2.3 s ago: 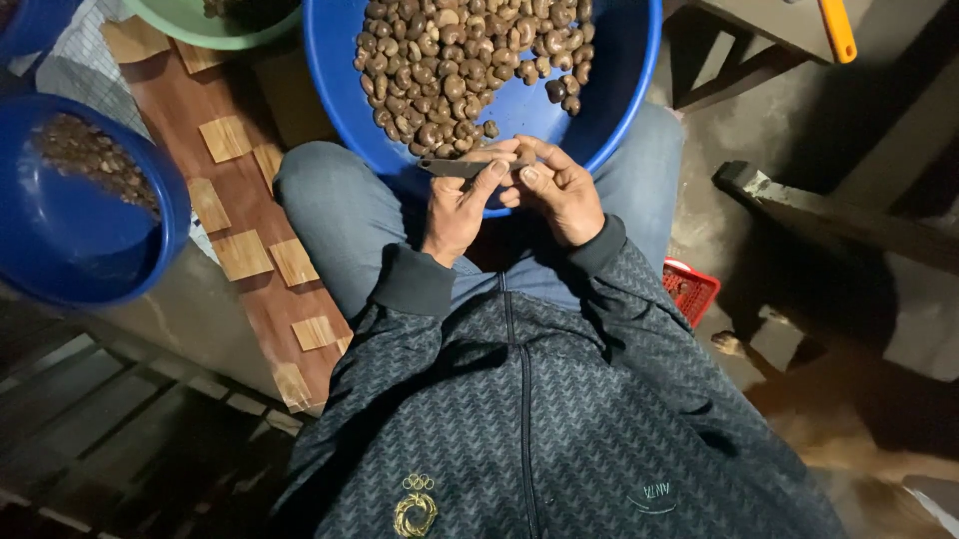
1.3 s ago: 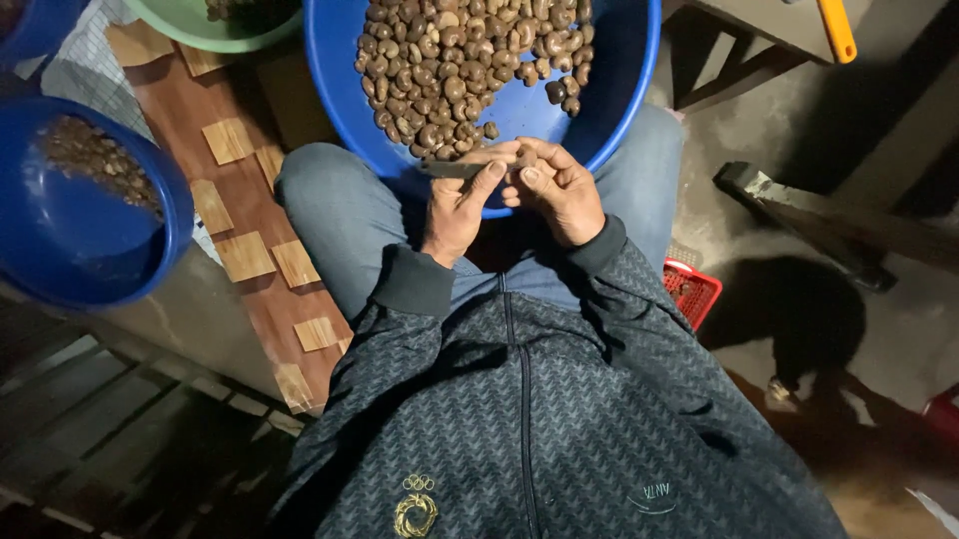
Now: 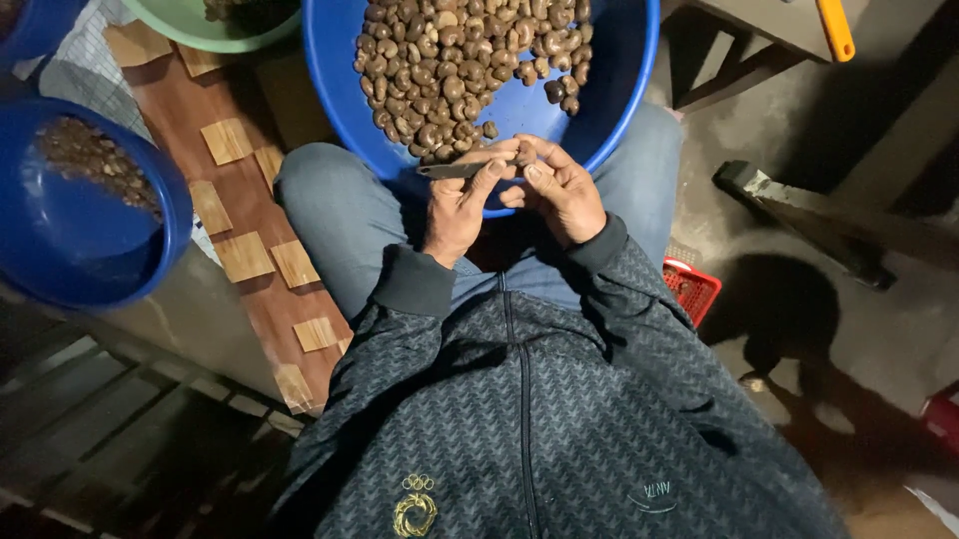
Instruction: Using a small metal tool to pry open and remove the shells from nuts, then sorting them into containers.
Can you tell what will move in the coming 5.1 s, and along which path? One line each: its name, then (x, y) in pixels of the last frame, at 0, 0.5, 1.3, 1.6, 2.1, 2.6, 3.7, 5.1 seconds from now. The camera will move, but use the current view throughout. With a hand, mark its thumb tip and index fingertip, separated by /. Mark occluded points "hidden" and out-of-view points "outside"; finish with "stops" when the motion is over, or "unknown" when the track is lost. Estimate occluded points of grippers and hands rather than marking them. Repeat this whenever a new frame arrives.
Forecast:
small flat metal knife: (463, 169) (463, 169) (457, 163) (463, 164) (428, 172) (394, 163) (448, 182) (399, 157)
brown cashew nut: hidden hidden hidden hidden hidden hidden (585, 67) (529, 115)
left hand: (499, 164)/(514, 158) (499, 160)/(510, 153) (485, 156)/(495, 147) (490, 157)/(497, 147) (454, 149)/(468, 131) (417, 142)/(434, 125) (478, 166)/(489, 152) (466, 135)/(487, 107)
right hand: (531, 166)/(522, 137) (527, 172)/(522, 140) (707, 257)/(699, 254) (686, 291)/(697, 283) (711, 95)/(721, 67) (512, 90)/(500, 68) (589, 85)/(606, 42) (534, 135)/(556, 70)

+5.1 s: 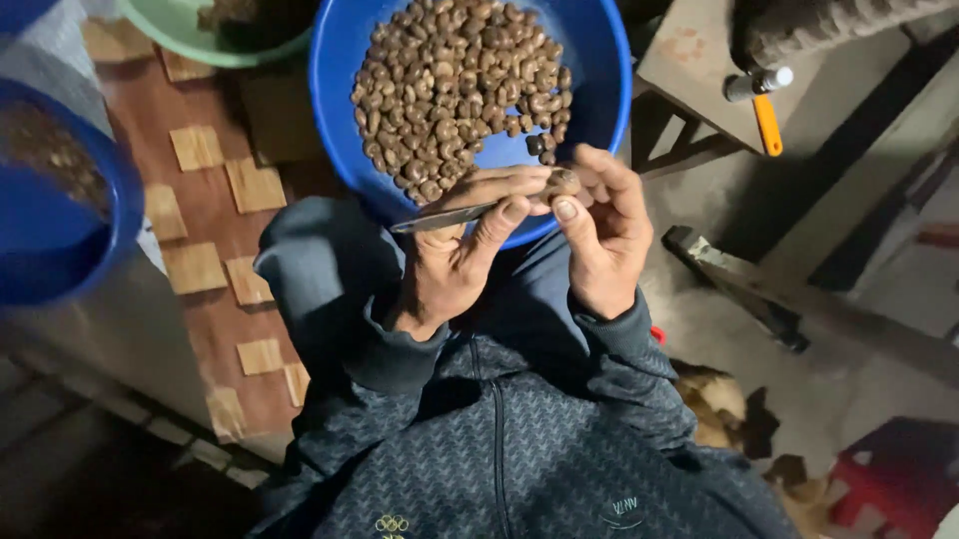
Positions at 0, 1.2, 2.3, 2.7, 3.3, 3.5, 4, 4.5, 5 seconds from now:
small flat metal knife: (465, 216) (540, 229) (511, 187) (509, 182) (540, 190) stops
brown cashew nut: (562, 184) (603, 197) (598, 174) (605, 176) (619, 178) (621, 178) (618, 175) (619, 178) (617, 182)
left hand: (526, 203)/(543, 181) (596, 219)/(617, 197) (576, 193)/(591, 177) (575, 190)/(600, 174) (602, 193)/(622, 177) (605, 191)/(623, 174) stops
right hand: (566, 201)/(588, 151) (595, 216)/(631, 191) (607, 195)/(626, 160) (602, 199)/(619, 155) (611, 200)/(630, 155) (614, 200)/(635, 155) (615, 196)/(638, 152) (605, 196)/(629, 153) (599, 201)/(630, 157)

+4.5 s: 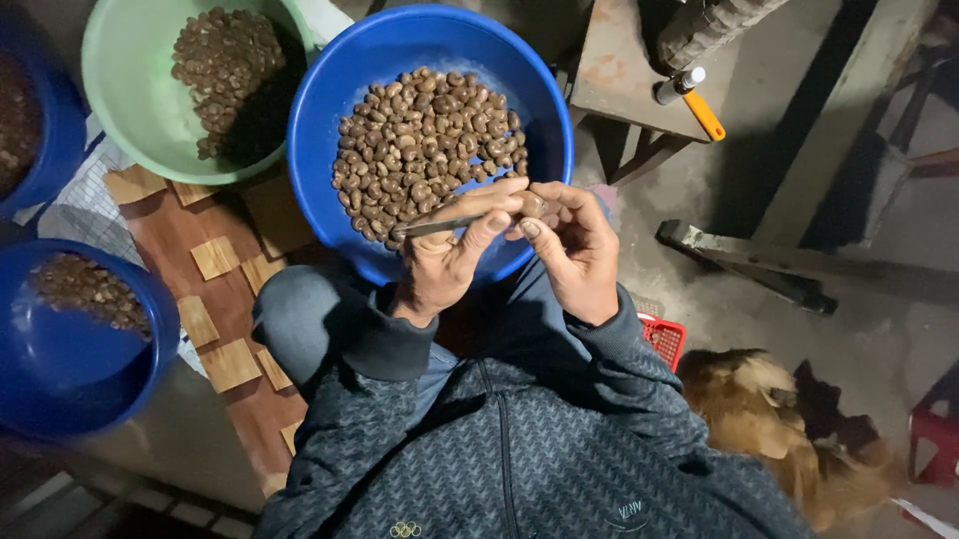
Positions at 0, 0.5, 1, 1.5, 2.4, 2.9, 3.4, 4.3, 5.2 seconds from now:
brown cashew nut: (532, 207) (532, 210) (527, 212) (520, 211) (518, 199) stops
right hand: (524, 224)/(536, 185) (521, 228)/(538, 188) (519, 226)/(530, 198) (529, 219)/(530, 202) (530, 216)/(531, 210) (518, 218)/(538, 194) (525, 216)/(534, 193) (518, 221)/(528, 199) (517, 221)/(532, 186)

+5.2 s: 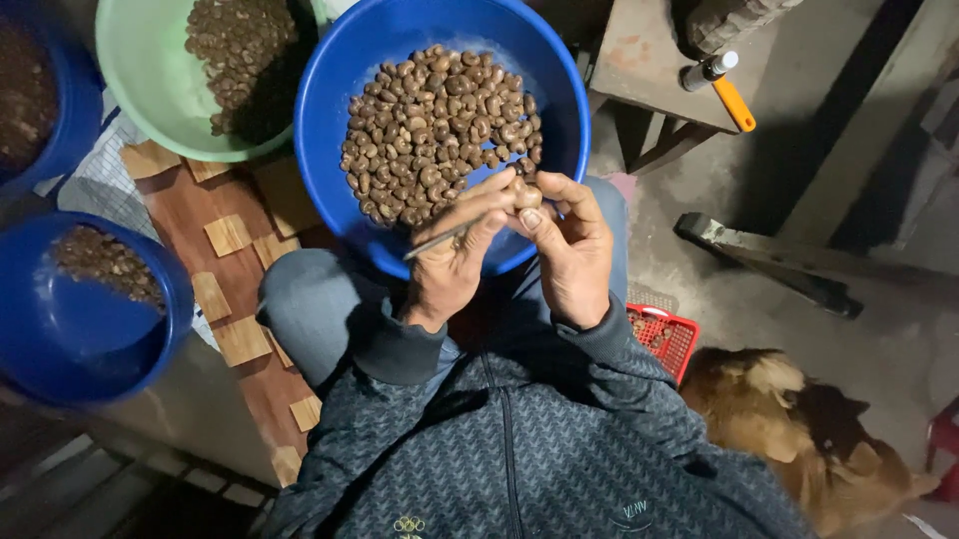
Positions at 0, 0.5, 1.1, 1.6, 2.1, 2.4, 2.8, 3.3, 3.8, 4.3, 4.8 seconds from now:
small flat metal knife: (451, 234) (447, 233) (466, 242) (464, 235) (403, 217) (372, 212) (347, 211) (361, 211) (383, 217) (411, 231) (412, 238)
brown cashew nut: (526, 196) (523, 201) (525, 195) (526, 202) (677, 261) hidden hidden hidden hidden hidden hidden
left hand: (508, 213)/(517, 194) (502, 214)/(516, 199) (521, 225)/(533, 211) (514, 219)/(525, 206) (444, 202)/(460, 184) (403, 200)/(426, 185) (381, 199)/(391, 172) (399, 189)/(414, 174) (424, 205)/(439, 195) (454, 221)/(463, 203) (459, 225)/(468, 208)
right hand: (527, 215)/(543, 178) (521, 220)/(546, 177) (518, 216)/(545, 171) (519, 221)/(541, 177) (654, 255)/(663, 248) (639, 346)/(646, 334) (582, 197)/(586, 172) (460, 217)/(462, 213) (478, 219)/(471, 203) (476, 227)/(480, 189) (478, 231)/(486, 191)

